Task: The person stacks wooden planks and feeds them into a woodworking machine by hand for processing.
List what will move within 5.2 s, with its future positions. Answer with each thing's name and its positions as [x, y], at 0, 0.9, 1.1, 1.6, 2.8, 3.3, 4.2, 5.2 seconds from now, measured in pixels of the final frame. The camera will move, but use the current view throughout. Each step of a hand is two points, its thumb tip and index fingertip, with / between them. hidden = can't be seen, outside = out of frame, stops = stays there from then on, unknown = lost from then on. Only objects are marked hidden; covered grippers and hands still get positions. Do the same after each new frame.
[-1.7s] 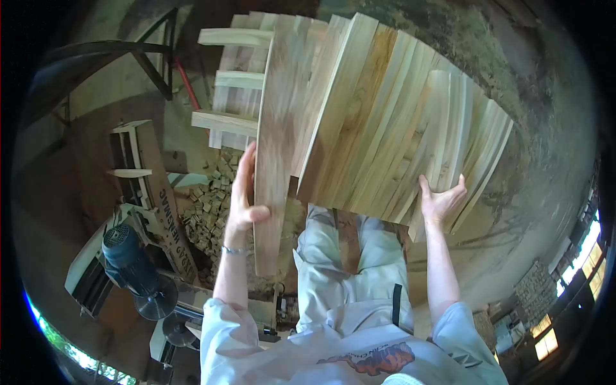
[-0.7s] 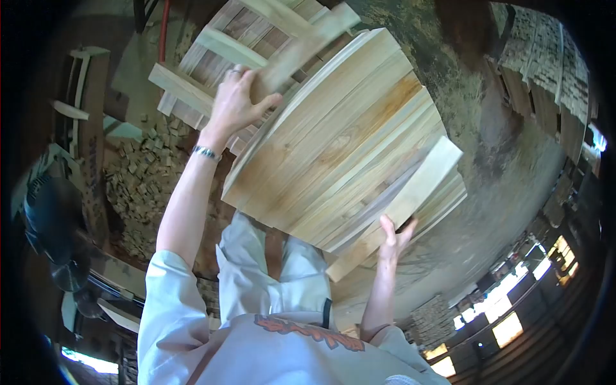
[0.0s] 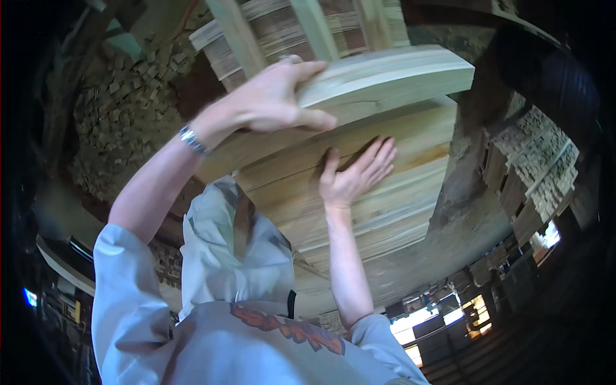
bundle of wooden planks: hidden hidden hidden [190, 319] [193, 313] [194, 316] [142, 281] [148, 338]
bundle of wooden planks: hidden hidden hidden [178, 285] [178, 285] [178, 285] [183, 287] [187, 314]
left hand: [327, 124]/[317, 66] [207, 289]/[207, 284] [208, 305]/[212, 302] [231, 302]/[236, 300] [195, 295]/[202, 302] [198, 314]/[208, 314] [184, 290]/[185, 293] [189, 329]/[187, 319]
right hand: [330, 144]/[382, 131] [309, 231]/[325, 200] [277, 246]/[285, 228] [164, 304]/[162, 296] [189, 301]/[189, 297] [189, 298]/[197, 295] [147, 277]/[132, 279] [160, 341]/[138, 325]

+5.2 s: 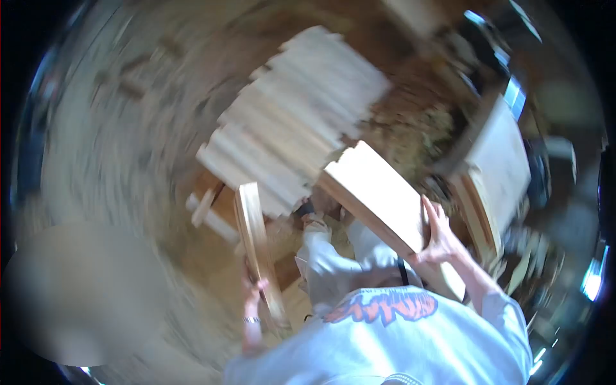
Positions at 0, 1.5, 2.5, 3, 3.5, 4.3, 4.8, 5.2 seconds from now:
bundle of wooden planks: [390, 212] [487, 207] [493, 205] [485, 202] stops
bundle of wooden planks: [258, 250] [506, 180] [503, 177] stops
left hand: [265, 282]/[245, 254] [518, 187]/[529, 175] [482, 150]/[473, 148] [481, 144]/[471, 142] [485, 134]/[477, 131] [488, 127]/[481, 127] [496, 121]/[489, 122] [493, 121]/[487, 121]
right hand: [410, 263]/[427, 198] [505, 241]/[497, 244] [513, 236]/[505, 232] [505, 231]/[496, 231] [514, 221]/[505, 223] [518, 214]/[510, 213] [523, 206]/[517, 205] [523, 203]/[515, 203]

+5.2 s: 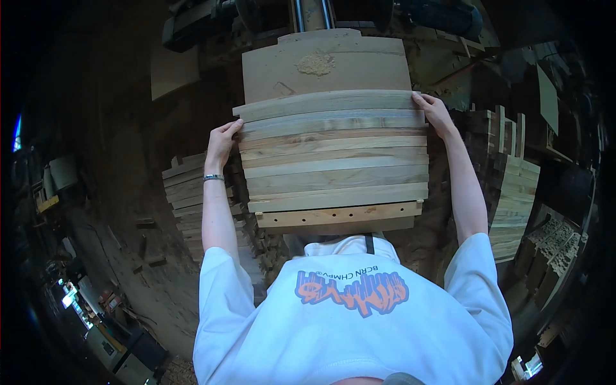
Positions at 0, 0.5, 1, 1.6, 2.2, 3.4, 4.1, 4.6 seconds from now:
bundle of wooden planks: [336, 179] [336, 179] [336, 179] [338, 169] [330, 98] outside outside [327, 85]
bundle of wooden planks: [331, 119] [334, 119] [326, 118] [332, 122] [327, 53] outside outside [320, 36]
wooden sliding saw table: [330, 132] [330, 132] [330, 132] [334, 139] [328, 64] outside outside [321, 51]
left hand: [239, 121]/[244, 123] [234, 122]/[238, 119] [229, 119]/[237, 120] [345, 119]/[334, 97] [333, 33]/[324, 22] outside outside [324, 49]/[317, 31]
right hand: [412, 96]/[411, 97] [410, 92]/[408, 95] [412, 87]/[409, 96] [325, 201]/[339, 180] [318, 109]/[331, 92] outside outside [319, 91]/[346, 68]

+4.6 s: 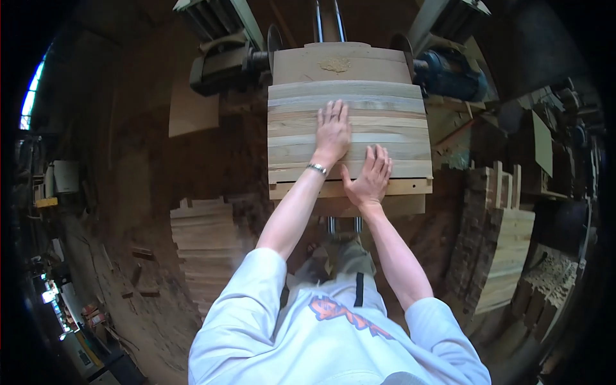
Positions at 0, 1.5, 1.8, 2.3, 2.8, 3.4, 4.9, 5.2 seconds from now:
bundle of wooden planks: [348, 157] [352, 236] [350, 227] [384, 254] [419, 354] [481, 325] [498, 267] [498, 267]
bundle of wooden planks: [346, 108] [351, 170] [351, 170] [351, 170] [356, 176] [488, 243] [506, 301] [501, 301]
wooden sliding saw table: [346, 123] [341, 193] stops
left hand: [351, 123]/[346, 104] [275, 210]/[264, 203] [284, 239]/[272, 230] [267, 204]/[269, 196] [330, 201]/[351, 154] [477, 279]/[472, 234] [492, 312]/[508, 294] [502, 300]/[506, 285]
right hand: [345, 166]/[371, 147] [354, 250]/[373, 209] [364, 258]/[358, 206] [389, 293]/[395, 231] outside/[433, 345] [489, 331]/[486, 330] [502, 312]/[495, 305] [502, 309]/[494, 305]

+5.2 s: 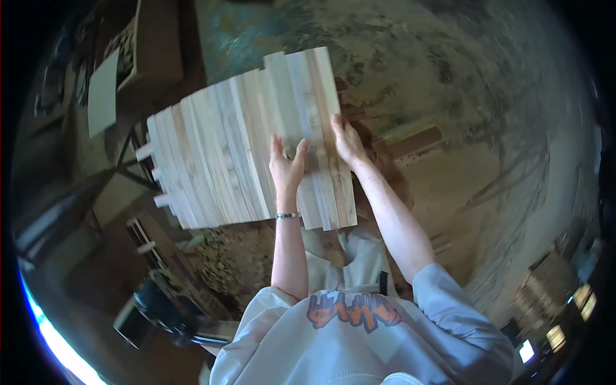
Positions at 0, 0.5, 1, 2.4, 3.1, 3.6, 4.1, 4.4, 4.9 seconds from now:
bundle of wooden planks: [310, 140] [330, 147] [330, 163] hidden hidden hidden hidden hidden hidden
bundle of wooden planks: hidden hidden [395, 373] [385, 357] [388, 354] [402, 350] [382, 383] outside outside
bundle of wooden planks: hidden hidden hidden [370, 339] [373, 347] [374, 352] outside outside outside
left hand: [306, 143]/[272, 134] [318, 193]/[308, 193] [389, 120]/[377, 122] [381, 336]/[395, 336] [395, 342]/[403, 335] [406, 349]/[413, 333] [394, 380]/[395, 369] outside/[373, 376] outside
right hand: [333, 114]/[337, 113] [331, 183]/[343, 183] [387, 303]/[388, 290] [381, 326]/[377, 319] [374, 341]/[360, 345] [376, 345]/[362, 344] outside/[330, 383] outside [274, 372]/[257, 374]

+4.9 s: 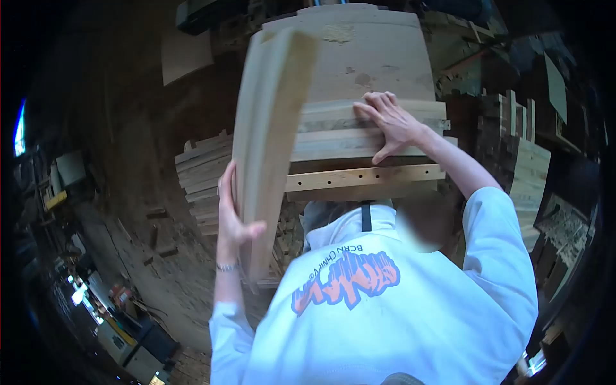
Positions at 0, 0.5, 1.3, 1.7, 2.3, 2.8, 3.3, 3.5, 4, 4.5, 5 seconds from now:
bundle of wooden planks: [268, 149] [364, 76] [357, 84] stops
bundle of wooden planks: [356, 130] [285, 341] [285, 341] [285, 341] [285, 341] [285, 341] [285, 341] [285, 341] [285, 341] [359, 153] [355, 151]
single wooden plank: hidden [367, 158] [353, 166] [352, 161] [340, 132] [234, 243] [145, 304] [174, 282] [174, 282] hidden hidden
left hand: [269, 227]/[234, 162] [354, 86]/[366, 50] [274, 168]/[272, 168] [277, 165]/[275, 168] [281, 158]/[281, 152] [217, 346]/[192, 330] [173, 338]/[171, 363] [260, 261]/[258, 264] [267, 207]/[267, 203] [272, 152]/[270, 147] [266, 159]/[276, 152]
right hand: [378, 159]/[359, 103] [436, 158]/[446, 156] [450, 161]/[443, 159] [445, 155]/[445, 166] [396, 120]/[388, 119] [284, 119]/[270, 110] [263, 343]/[250, 335] [317, 278]/[310, 264] [448, 140]/[452, 136] [448, 141]/[444, 138] [456, 143]/[447, 140]

